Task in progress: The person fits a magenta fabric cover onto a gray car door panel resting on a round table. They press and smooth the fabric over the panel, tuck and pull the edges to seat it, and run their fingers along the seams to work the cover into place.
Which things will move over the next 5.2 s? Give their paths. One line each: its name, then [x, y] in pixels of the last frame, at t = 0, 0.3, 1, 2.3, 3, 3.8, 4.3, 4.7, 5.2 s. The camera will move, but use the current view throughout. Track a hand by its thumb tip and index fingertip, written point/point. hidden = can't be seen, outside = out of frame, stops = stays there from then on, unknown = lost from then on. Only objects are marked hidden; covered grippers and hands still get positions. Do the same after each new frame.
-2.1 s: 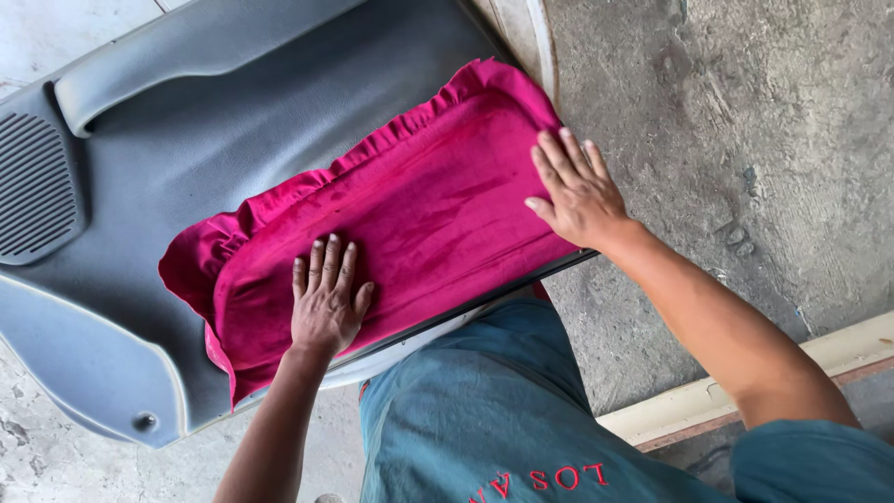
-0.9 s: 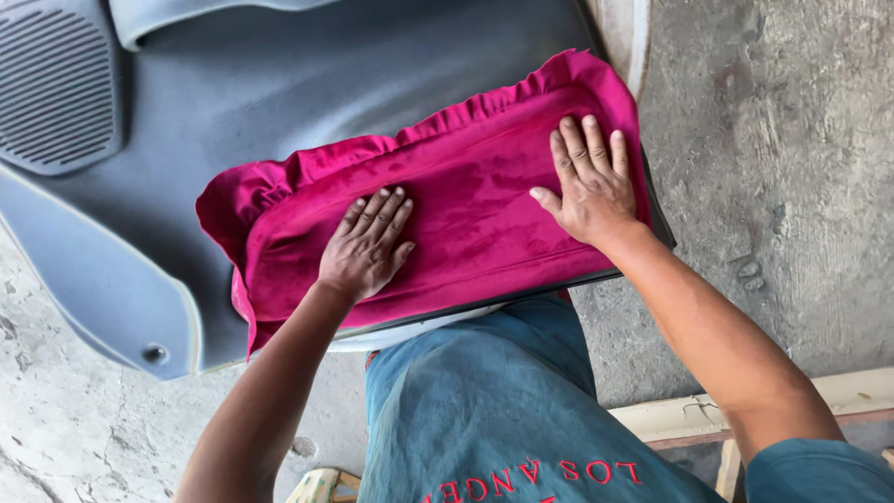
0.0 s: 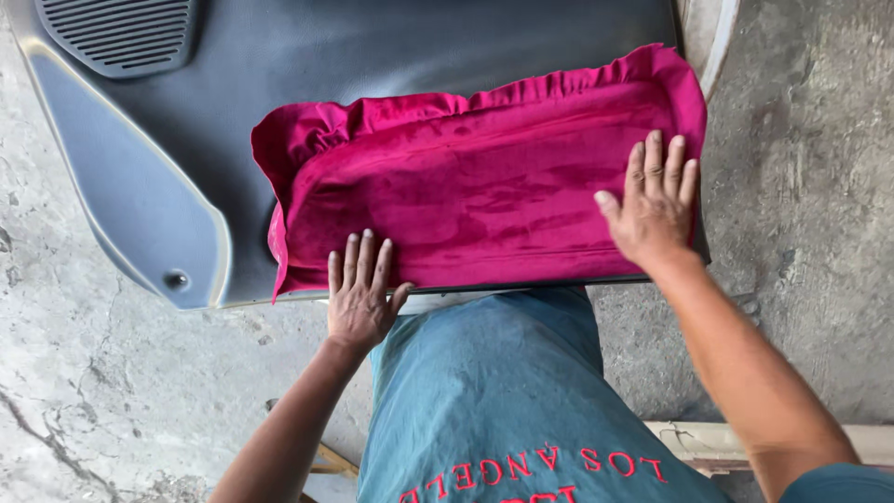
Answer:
magenta fabric cover: [482, 184] [492, 179] [495, 180] [466, 185] [463, 182] [481, 183] [494, 186] [479, 183] [438, 190]
left hand: [415, 287]/[391, 240] [420, 282]/[392, 236] [420, 281]/[392, 234] [408, 268]/[407, 238] [412, 232]/[409, 187] [439, 226]/[433, 184] [478, 164]/[465, 114] [402, 188]/[366, 140] [256, 276]/[231, 268]
right hand: [598, 190]/[642, 139] [461, 209]/[492, 149] [719, 174]/[793, 161] [672, 240]/[718, 203] [598, 221]/[647, 180] [571, 135]/[586, 94] [494, 152]/[487, 109] [503, 148]/[502, 105] [430, 176]/[417, 148]

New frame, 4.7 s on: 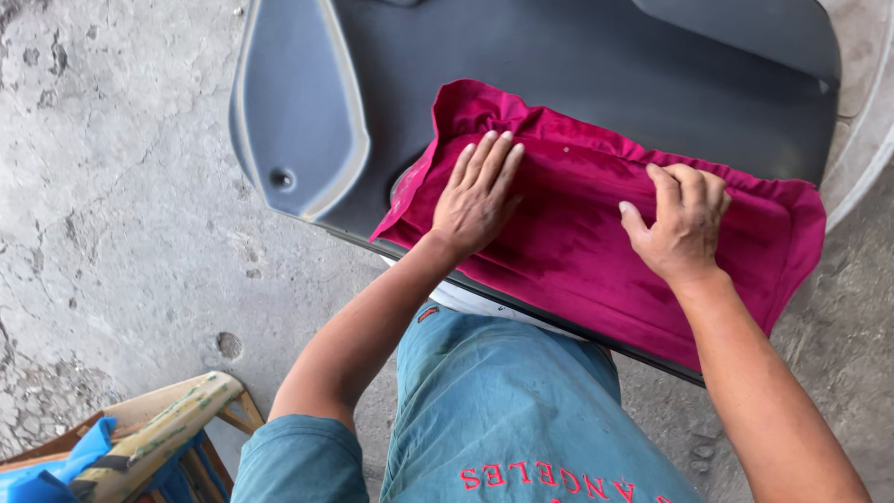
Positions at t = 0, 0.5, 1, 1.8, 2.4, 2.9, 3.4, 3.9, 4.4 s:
magenta fabric cover: [594, 226] [568, 215] [550, 226] [543, 224] [544, 225] [550, 222] stops
left hand: [523, 198]/[521, 143] [364, 212]/[348, 194] [411, 203]/[389, 193] [411, 182]/[401, 190] [405, 181]/[395, 188] [408, 183]/[397, 190] [408, 185]/[400, 191] [408, 181]/[400, 183] [421, 175]/[399, 161]
right hand: [625, 207]/[650, 171] [568, 199]/[576, 171] [430, 150]/[402, 134] [421, 162]/[424, 157] [422, 158]/[427, 151] [421, 158]/[426, 151] [417, 156]/[423, 152] [413, 158]/[420, 151] [410, 160]/[416, 149]

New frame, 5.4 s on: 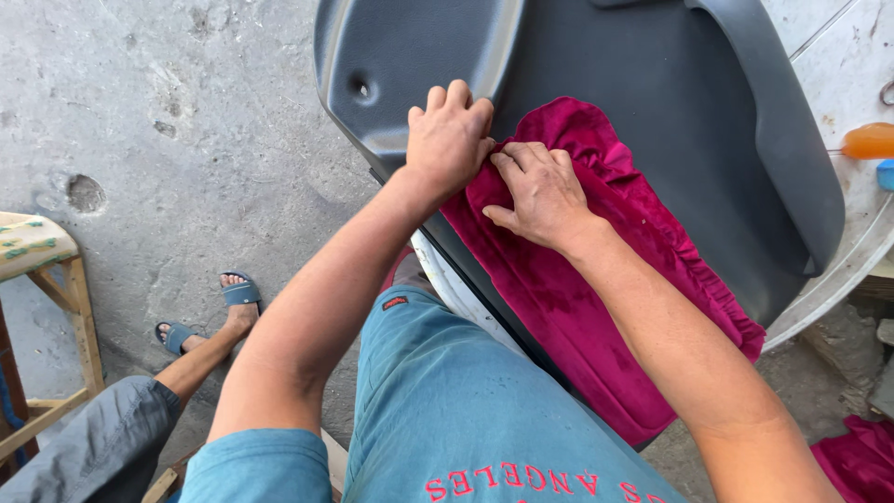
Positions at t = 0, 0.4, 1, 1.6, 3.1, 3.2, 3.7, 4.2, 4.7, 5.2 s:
magenta fabric cover: [587, 277] [588, 278] [586, 276] [582, 267] [589, 266] [587, 266] [594, 265] [593, 276] [607, 284] [592, 285]
left hand: [487, 145]/[478, 127] [489, 169]/[459, 107] [460, 139]/[452, 101] [488, 212]/[479, 162] [489, 187]/[488, 162] [496, 185]/[495, 164] [516, 189]/[522, 161] [540, 212]/[531, 160] [519, 206]/[520, 155] [513, 206]/[518, 142]
right hand: [488, 214]/[499, 155] [491, 219]/[498, 153] [476, 220]/[478, 165] [512, 182]/[478, 154] [561, 157]/[523, 145] [548, 159]/[515, 149] [649, 155]/[614, 133] [571, 176]/[550, 154] [545, 186]/[568, 169] [638, 271]/[654, 257]

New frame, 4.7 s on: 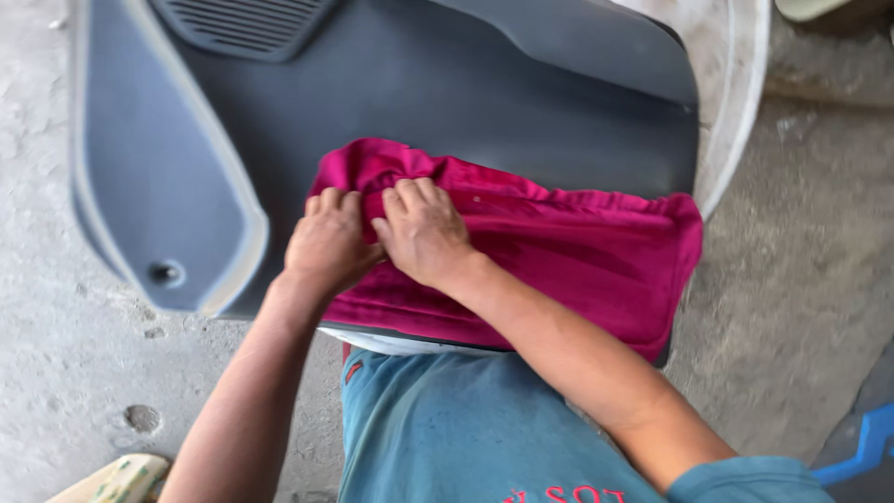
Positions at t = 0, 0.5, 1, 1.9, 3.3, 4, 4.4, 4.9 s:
magenta fabric cover: [510, 251] [496, 264] stops
left hand: [385, 243]/[355, 200] [374, 252]/[340, 195] [367, 248]/[344, 199] [272, 349]/[275, 346] [367, 379]/[359, 382] [385, 368]/[388, 355] [380, 367]/[380, 350] [381, 326]/[373, 303]
right hand: [376, 223]/[386, 194] [517, 229]/[520, 209] [469, 214]/[472, 206] [688, 372]/[671, 368] [599, 437]/[604, 441] [448, 356]/[427, 317] [407, 347]/[385, 299] [410, 341]/[392, 295]

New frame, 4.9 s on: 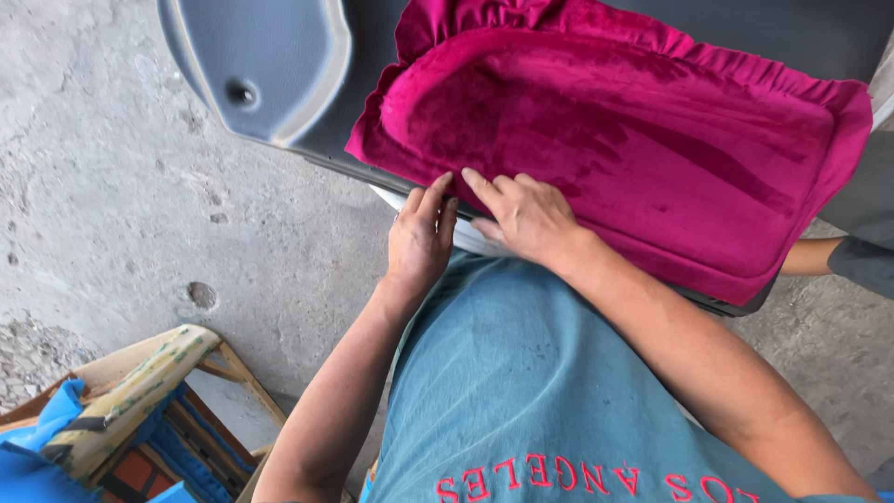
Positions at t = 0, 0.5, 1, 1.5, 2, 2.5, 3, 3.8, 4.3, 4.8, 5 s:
magenta fabric cover: [608, 147] [590, 124] [577, 113] [572, 113] [568, 104] [571, 101] [570, 96] stops
right hand: [479, 229]/[470, 173] [499, 217]/[483, 169] [507, 208]/[499, 181] [483, 164]/[494, 157] [483, 161]/[494, 151] [488, 158]/[495, 150] [489, 160]/[490, 154] [484, 154]/[487, 150] stops

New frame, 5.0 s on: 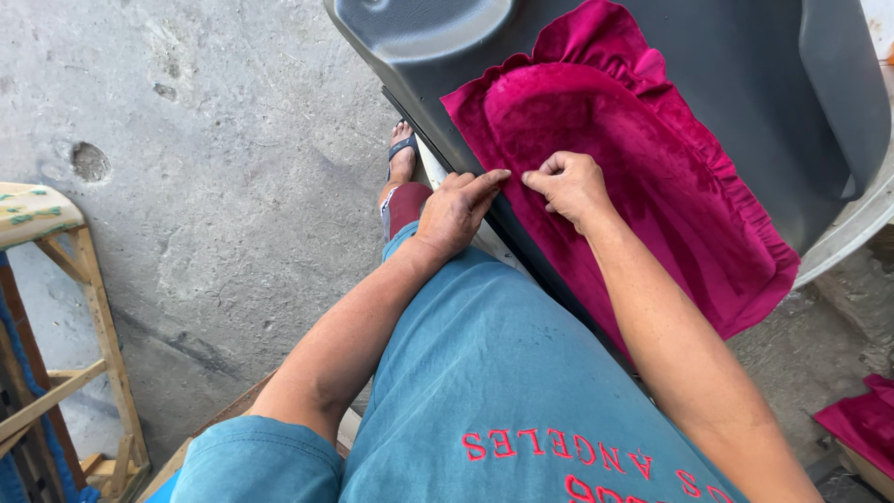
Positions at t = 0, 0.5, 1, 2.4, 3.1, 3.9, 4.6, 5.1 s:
magenta fabric cover: [626, 175] [630, 201] [594, 116] [584, 115] [612, 149] [633, 216] [630, 193] [631, 194]
left hand: [493, 197]/[508, 173] [487, 190]/[503, 164] [489, 176]/[503, 153] [491, 171]/[506, 147] [485, 176]/[499, 154] [478, 195]/[492, 173] [483, 202]/[497, 181] [481, 203]/[496, 180]
right hand: [528, 180]/[536, 182] [522, 170]/[528, 174] [510, 154]/[520, 159] [508, 149]/[520, 151] [513, 154]/[520, 158] [508, 170]/[519, 169] [523, 190]/[530, 192] [523, 190]/[530, 193]

